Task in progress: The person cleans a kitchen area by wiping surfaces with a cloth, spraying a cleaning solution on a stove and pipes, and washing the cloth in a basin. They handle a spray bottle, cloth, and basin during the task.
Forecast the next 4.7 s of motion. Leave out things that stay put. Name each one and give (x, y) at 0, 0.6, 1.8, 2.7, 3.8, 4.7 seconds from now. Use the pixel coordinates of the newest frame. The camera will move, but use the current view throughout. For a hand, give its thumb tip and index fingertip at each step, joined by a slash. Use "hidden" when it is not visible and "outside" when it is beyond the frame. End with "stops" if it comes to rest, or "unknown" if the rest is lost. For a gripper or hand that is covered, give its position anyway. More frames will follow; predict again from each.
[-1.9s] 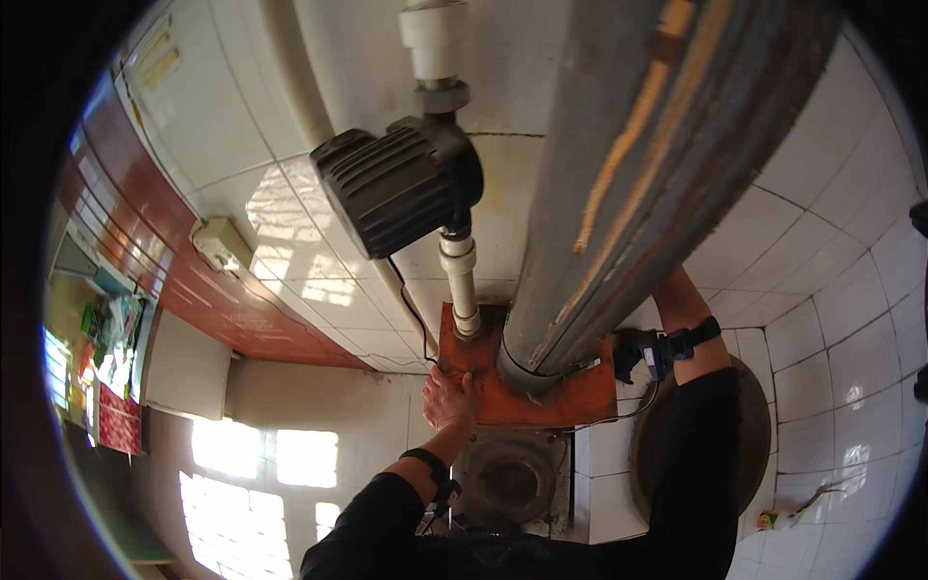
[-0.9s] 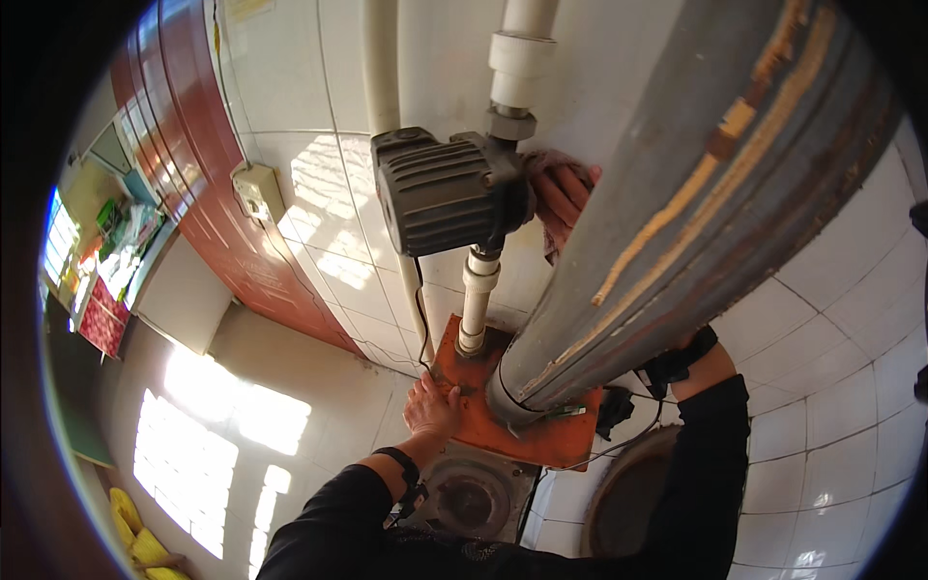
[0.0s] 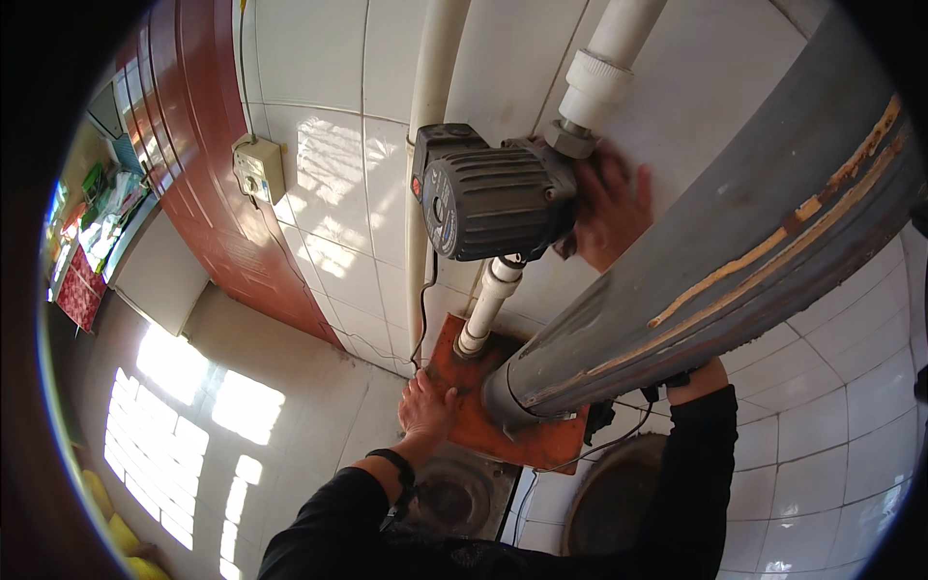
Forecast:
pinkish-brown cloth: (583, 196) (702, 54) (513, 84) (468, 291) (553, 384) (686, 271)
left hand: (454, 394)/(419, 374) (454, 394)/(420, 373) (452, 396)/(419, 375) (457, 395)/(422, 373) (441, 389)/(409, 368) (435, 384)/(404, 365)
right hand: (572, 225)/(563, 192) (706, 65)/(697, 30) (547, 139)/(531, 87) (489, 283)/(476, 270) (532, 359)/(527, 351) (686, 282)/(699, 275)

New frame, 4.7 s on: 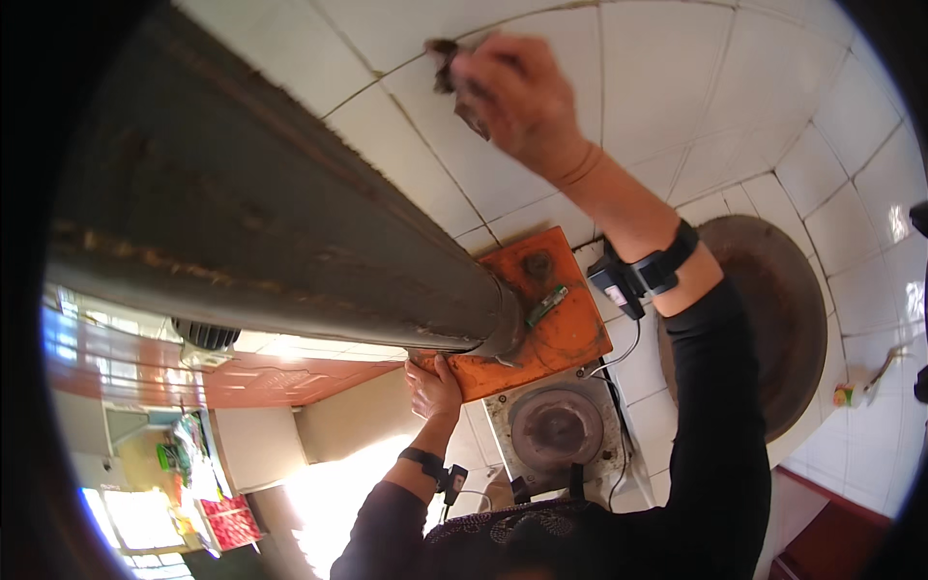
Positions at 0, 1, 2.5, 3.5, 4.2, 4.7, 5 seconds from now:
pinkish-brown cloth: (455, 81) (381, 137) (497, 512) (289, 369) (270, 316) (339, 240) (346, 230)
left hand: (439, 357)/(408, 362) (463, 351)/(425, 354) (470, 496)/(469, 465) (306, 393)/(300, 380) (291, 333)/(276, 326) (342, 273)/(345, 244) (349, 249)/(351, 217)
right hand: (482, 85)/(463, 70) (393, 178)/(359, 146) (508, 506)/(467, 468) (592, 483)/(588, 473) (593, 517)/(592, 507) (592, 507)/(591, 500) (589, 514)/(588, 507)

